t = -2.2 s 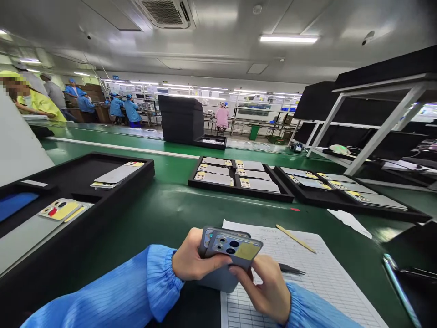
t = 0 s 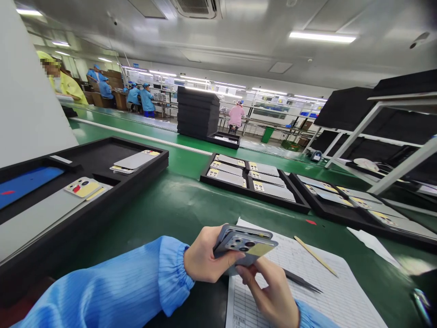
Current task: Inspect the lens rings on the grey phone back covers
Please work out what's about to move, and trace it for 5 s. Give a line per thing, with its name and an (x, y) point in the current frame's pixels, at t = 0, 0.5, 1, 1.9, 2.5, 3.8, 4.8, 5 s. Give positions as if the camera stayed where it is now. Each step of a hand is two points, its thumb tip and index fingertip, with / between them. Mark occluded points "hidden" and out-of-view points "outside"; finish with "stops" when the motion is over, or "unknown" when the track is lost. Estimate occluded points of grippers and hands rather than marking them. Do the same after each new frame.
small stack of grey phone back covers: (240, 250) (234, 250) (236, 259) (231, 267) (234, 280) (242, 282) (251, 284) (254, 282)
left hand: (242, 254)/(249, 245) (240, 242)/(241, 224) (234, 227)/(243, 223) (235, 227)/(236, 223) (244, 245)/(247, 238) (244, 253)/(230, 255) (247, 270)/(238, 259) (249, 272)/(238, 257)
right hand: (242, 268)/(240, 274) (240, 272)/(240, 281) (260, 303)/(233, 289) (248, 279)/(239, 301) (246, 265)/(237, 279) (251, 254)/(238, 254) (246, 248)/(234, 266) (246, 248)/(236, 266)

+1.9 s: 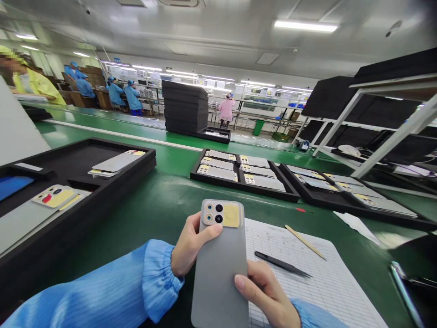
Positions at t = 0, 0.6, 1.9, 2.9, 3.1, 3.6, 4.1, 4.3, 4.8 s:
small stack of grey phone back covers: (221, 266) (225, 279) (232, 279) (241, 281) (244, 279) (234, 290) (231, 291) (229, 293) (229, 298)
left hand: (223, 224)/(225, 220) (233, 242)/(236, 234) (233, 250)/(219, 253) (235, 267)/(227, 257) (237, 269)/(227, 255) (236, 252)/(246, 258) (237, 253)/(244, 264) (237, 247)/(236, 264) (240, 279)/(227, 261)
right hand: (238, 276)/(230, 299) (236, 261)/(228, 276) (241, 250)/(229, 250) (236, 244)/(225, 263) (237, 244)/(227, 264) (242, 268)/(238, 246) (241, 275)/(236, 258) (237, 274)/(229, 262) (236, 277)/(224, 264)

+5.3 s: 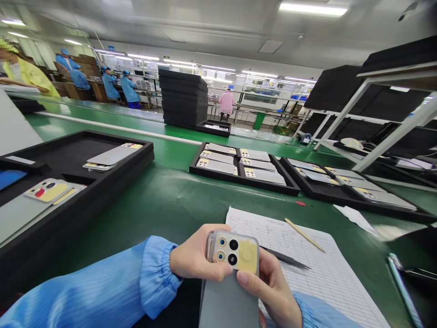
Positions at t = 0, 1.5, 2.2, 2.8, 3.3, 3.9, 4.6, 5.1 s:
small stack of grey phone back covers: (229, 292) (224, 281) (230, 283) (228, 285) (227, 285) (229, 284) (227, 287) (229, 284)
left hand: (230, 277)/(229, 255) (220, 237)/(213, 247) (225, 241)/(218, 252) (232, 237)/(217, 252) (225, 225)/(211, 251) (218, 217)/(214, 252) (214, 222)/(207, 254) (216, 218)/(211, 252)
right hand: (238, 270)/(226, 257) (248, 237)/(243, 216) (243, 267)/(231, 256) (237, 265)/(229, 252) (237, 263)/(227, 253) (237, 260)/(226, 252) (239, 267)/(231, 256) (239, 262)/(226, 252)

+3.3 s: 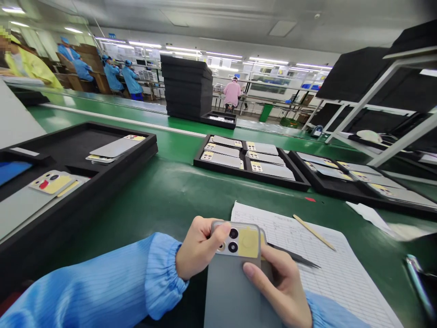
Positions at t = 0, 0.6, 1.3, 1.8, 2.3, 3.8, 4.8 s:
left hand: (232, 223)/(216, 248) (224, 213)/(220, 249) (221, 219)/(213, 252) (223, 214)/(217, 250) (223, 214)/(216, 249) (236, 239)/(233, 244) (234, 240)/(233, 245)

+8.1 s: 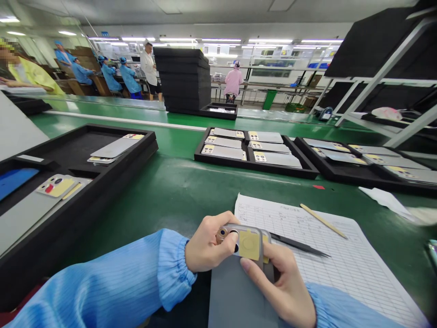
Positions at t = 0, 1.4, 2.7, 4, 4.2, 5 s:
left hand: (238, 238)/(237, 240) (236, 235)/(236, 239) (237, 232)/(241, 237) (235, 237)/(243, 239) (234, 230)/(241, 235) (235, 239)/(243, 241)
right hand: (244, 260)/(241, 267) (245, 258)/(240, 262) (243, 257)/(231, 251) (244, 259)/(235, 255) (243, 256)/(233, 248) (244, 260)/(240, 262)

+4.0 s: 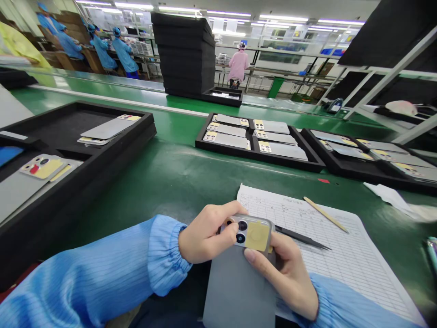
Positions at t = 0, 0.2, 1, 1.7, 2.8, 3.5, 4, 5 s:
small stack of grey phone back covers: (242, 276) (244, 274) (241, 277) (242, 279) (241, 284) (242, 283) (239, 281) (234, 232)
left hand: (241, 228)/(249, 229) (240, 220)/(246, 225) (241, 229)/(249, 231) (241, 227)/(249, 230) (238, 236)/(252, 234) (242, 231)/(248, 230) (252, 225)/(233, 229) (228, 237)/(252, 200)
right hand: (249, 250)/(238, 244) (248, 246)/(236, 238) (248, 251)/(244, 252) (246, 249)/(240, 242) (247, 254)/(240, 245) (246, 250)/(236, 238) (243, 249)/(242, 255) (258, 238)/(278, 196)

